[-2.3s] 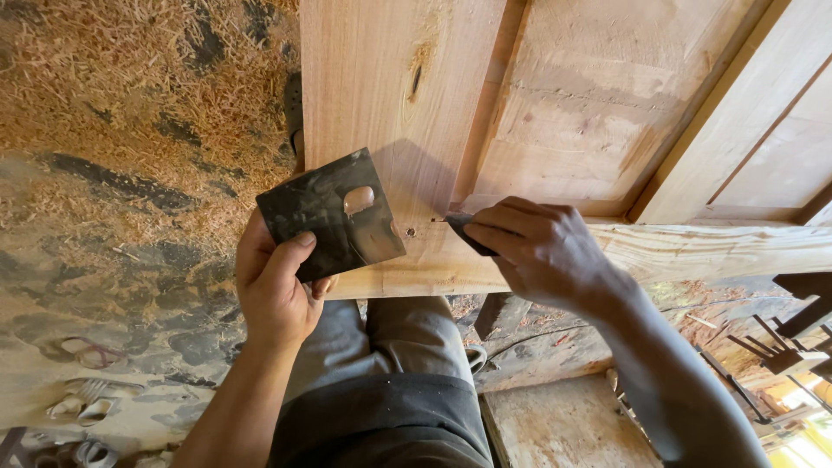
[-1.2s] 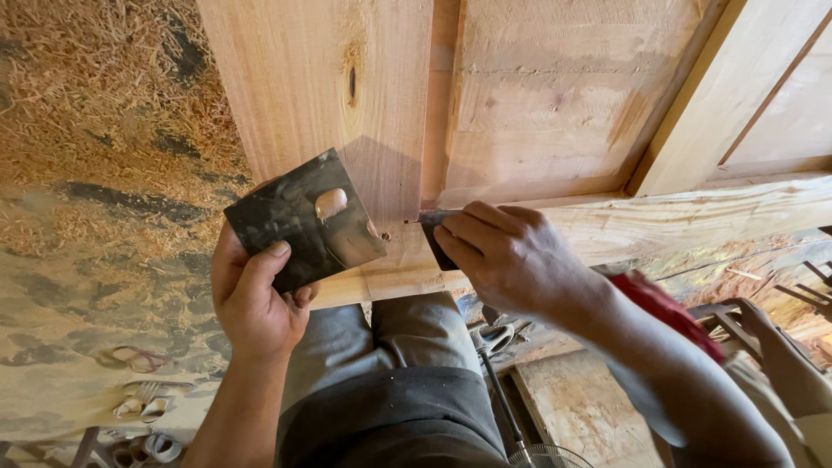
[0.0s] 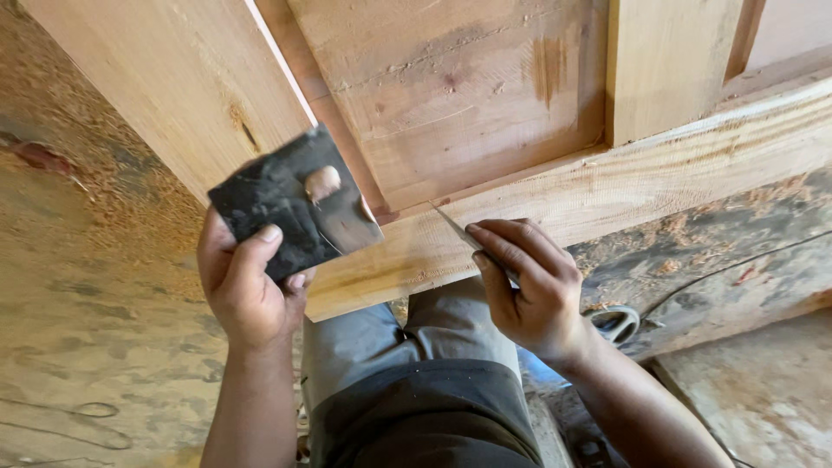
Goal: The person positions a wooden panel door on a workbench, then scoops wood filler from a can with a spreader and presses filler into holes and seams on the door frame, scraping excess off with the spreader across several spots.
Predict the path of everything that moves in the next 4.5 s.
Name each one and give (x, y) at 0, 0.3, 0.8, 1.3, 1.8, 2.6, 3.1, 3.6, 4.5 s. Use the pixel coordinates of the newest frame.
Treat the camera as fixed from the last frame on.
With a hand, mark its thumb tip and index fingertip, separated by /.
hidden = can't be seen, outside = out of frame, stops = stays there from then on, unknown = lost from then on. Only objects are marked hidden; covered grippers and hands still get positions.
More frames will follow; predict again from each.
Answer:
dark square metal plate with a blob of filler: (295, 204) (331, 202) (262, 147) (257, 168) (271, 201) (252, 219) (269, 227) (272, 227) (258, 212)
small thin metal spreader: (473, 242) (446, 259) (408, 261) (374, 274) (377, 286) (415, 231) (417, 236) (419, 237) (424, 222)
left hand: (270, 236)/(269, 183) (310, 207)/(330, 168) (235, 155)/(255, 112) (230, 175)/(243, 144) (246, 206)/(264, 176) (227, 245)/(232, 197) (244, 253)/(247, 209) (247, 250)/(249, 212) (231, 234)/(239, 191)
right hand: (481, 246)/(471, 227) (467, 282)/(445, 254) (416, 270)/(409, 244) (363, 280)/(362, 252) (388, 303)/(379, 275) (415, 244)/(394, 222) (407, 255)/(391, 226) (411, 260)/(396, 233) (420, 227)/(410, 219)

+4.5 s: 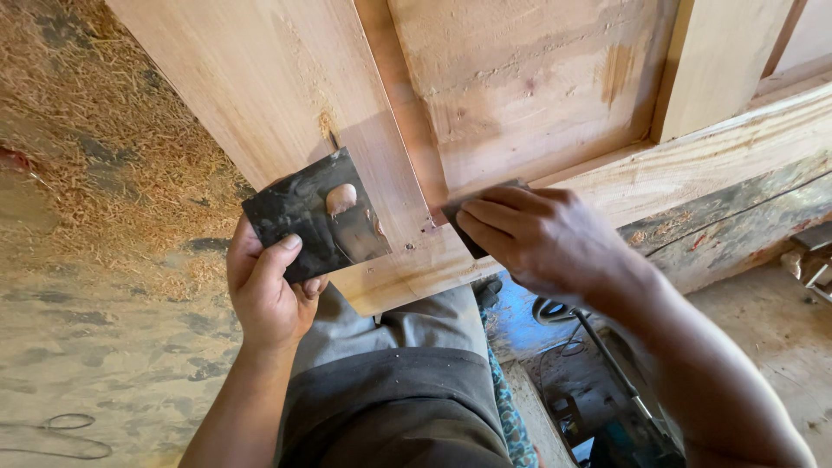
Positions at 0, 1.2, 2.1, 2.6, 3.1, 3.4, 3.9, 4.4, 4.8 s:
dark square metal plate with a blob of filler: (317, 216) (390, 174) (487, 78) outside outside outside outside outside outside
small thin metal spreader: (481, 218) (475, 243) (545, 260) (566, 109) (530, 55) outside outside outside outside
left hand: (293, 240)/(296, 195) (363, 185)/(374, 143) (462, 81)/(482, 30) outside outside outside outside outside outside
right hand: (478, 224)/(465, 216) (484, 252)/(488, 228) (547, 264)/(559, 250) (567, 122)/(585, 97) (518, 66)/(568, 39) outside outside outside outside

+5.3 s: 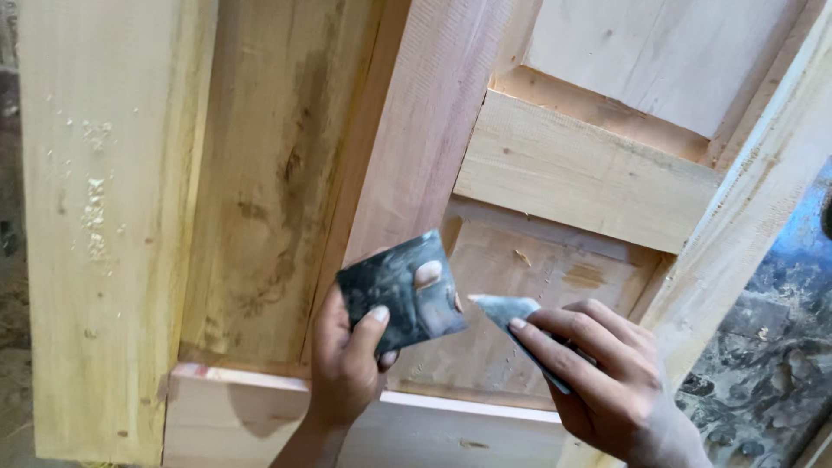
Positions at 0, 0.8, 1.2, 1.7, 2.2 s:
dark square metal plate with a blob of filler: (402, 292) (423, 314) (371, 303) (379, 307) (379, 307)
small thin metal spreader: (523, 330) (524, 315) (501, 250) (482, 226) (497, 244)
left hand: (378, 312)/(384, 271) (399, 340)/(407, 285) (359, 326)/(354, 283) (366, 332)/(360, 288) (367, 330)/(363, 287)
right hand: (534, 343)/(520, 316) (535, 333)/(520, 301) (515, 260)/(493, 240) (502, 228)/(481, 210) (508, 254)/(491, 236)

